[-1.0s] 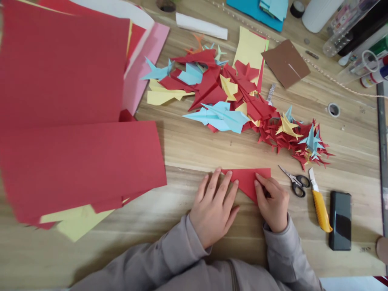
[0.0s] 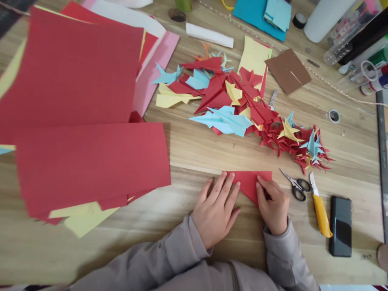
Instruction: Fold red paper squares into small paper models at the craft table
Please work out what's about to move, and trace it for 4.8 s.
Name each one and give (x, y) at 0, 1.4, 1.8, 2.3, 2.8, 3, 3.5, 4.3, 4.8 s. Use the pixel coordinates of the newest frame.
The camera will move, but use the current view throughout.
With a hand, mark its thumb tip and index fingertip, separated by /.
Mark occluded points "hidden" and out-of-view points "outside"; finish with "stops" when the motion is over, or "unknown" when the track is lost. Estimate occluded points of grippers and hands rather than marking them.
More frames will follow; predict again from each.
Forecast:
small folded red paper: (250, 184) (248, 178) (247, 176) (247, 176) (247, 181) (247, 182) (246, 183) stops
left hand: (241, 207)/(240, 183) (243, 209)/(241, 181) (242, 211)/(244, 182) (242, 193)/(244, 177) (234, 181)/(239, 176) (235, 189)/(241, 177) (229, 205)/(241, 187) (229, 218)/(242, 201) (240, 191)/(242, 177)
right hand: (260, 185)/(255, 178) (247, 187)/(252, 176) (249, 184)/(251, 177) (251, 183)/(253, 180) (251, 188)/(250, 177) stops

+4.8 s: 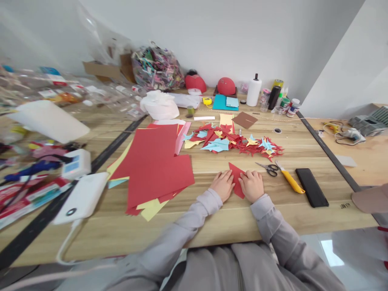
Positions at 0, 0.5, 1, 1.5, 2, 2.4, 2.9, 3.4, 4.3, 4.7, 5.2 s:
left hand: (235, 183)/(235, 178) (235, 175)/(235, 171) (235, 175)/(234, 171) (234, 184)/(235, 178) (236, 184)/(236, 176) (236, 184)/(237, 177) (238, 183)/(235, 176) (238, 190)/(236, 187) (241, 202)/(241, 197) (242, 203)/(240, 203) (245, 206)/(240, 199)
right hand: (239, 179)/(240, 175) (239, 180)/(240, 175) (239, 180)/(240, 175) (240, 177)/(240, 174) (233, 172)/(231, 167) (233, 168)/(230, 162) (235, 171)/(231, 164) (235, 168)/(231, 163) (231, 181)/(233, 171) (228, 179)/(231, 170) (228, 165)/(229, 162)

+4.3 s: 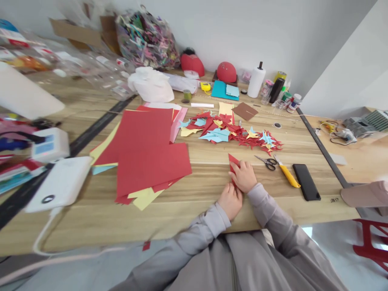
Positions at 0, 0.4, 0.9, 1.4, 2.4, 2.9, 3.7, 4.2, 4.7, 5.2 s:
small folded red paper: (235, 168) (234, 166) (236, 179) (240, 177) (238, 169) stops
left hand: (238, 194)/(238, 189) (239, 195)/(237, 195) (242, 198)/(238, 191) (237, 197)/(233, 186) (229, 178)/(232, 174) (222, 175)/(227, 175) (223, 169)/(222, 171) (241, 189)/(240, 174) stops
right hand: (229, 173)/(231, 163) (226, 171)/(229, 162) (227, 157)/(228, 154) (248, 170)/(243, 164) (236, 184)/(235, 167) (243, 178)/(237, 172) (240, 166)/(244, 171) (241, 167)/(243, 170) (244, 166)/(241, 160) (243, 167)/(242, 161)

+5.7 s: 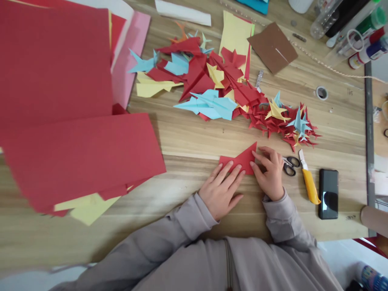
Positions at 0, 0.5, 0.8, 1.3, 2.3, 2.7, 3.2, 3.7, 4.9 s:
left hand: (243, 195)/(245, 172) (248, 194)/(246, 170) (248, 194)/(247, 170) (249, 194)/(248, 170) (251, 194)/(249, 171) stops

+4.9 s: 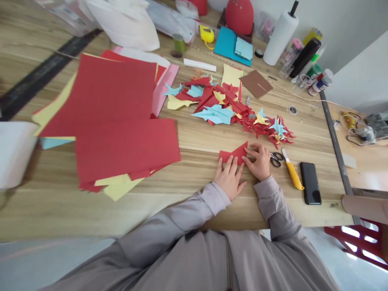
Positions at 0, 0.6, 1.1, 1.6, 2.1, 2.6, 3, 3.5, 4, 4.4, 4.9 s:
small folded red paper: (236, 154) (237, 153) (235, 153) (235, 154) (237, 164) (237, 164) (237, 164) (237, 165) (237, 166) (237, 166) (239, 171)
left hand: (246, 182)/(244, 163) (237, 173)/(238, 160) (231, 166)/(232, 153) (233, 163)/(233, 157) (234, 167)/(236, 165) (231, 168)/(236, 165) (232, 168)/(237, 161) (231, 167)/(230, 166) (230, 171)/(228, 166) (231, 172)/(230, 168) (231, 173)/(229, 165)
right hand: (243, 157)/(244, 150) (247, 155)/(245, 153) (239, 163)/(239, 152) (237, 164)/(237, 155) (240, 168)/(237, 163) (246, 170)/(245, 170) (245, 171)/(243, 171) (243, 172)/(250, 171) (243, 171)/(250, 165) (242, 171)/(242, 169) (244, 172)/(241, 171)

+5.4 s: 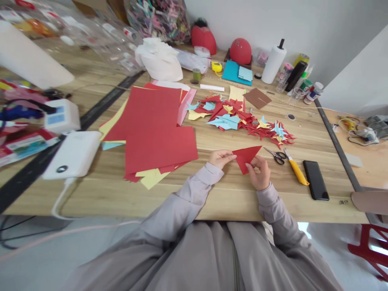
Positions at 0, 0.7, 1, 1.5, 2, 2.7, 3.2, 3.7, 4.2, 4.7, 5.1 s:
small folded red paper: (246, 157) (243, 157) (243, 157) (246, 165) (246, 167) (246, 164) (246, 162) (248, 160) (246, 163) (247, 168) (242, 166)
left hand: (238, 157)/(236, 157) (232, 149)/(233, 151) (237, 155)/(232, 151) (235, 158)/(237, 159) (243, 170)/(243, 163) (244, 171)/(245, 165) (245, 170)/(247, 165) (243, 174)/(244, 171) (244, 174)/(245, 172) (241, 165)/(241, 162) (240, 165)/(242, 162)
right hand: (248, 164)/(254, 156) (244, 164)/(252, 153) (244, 164)/(253, 153) (252, 161)/(249, 163) (249, 161)/(245, 165) (246, 164)/(242, 156) (245, 163)/(242, 156) (242, 164)/(241, 156) (244, 157)/(243, 152) (252, 162)/(250, 157) (247, 169)/(249, 167)

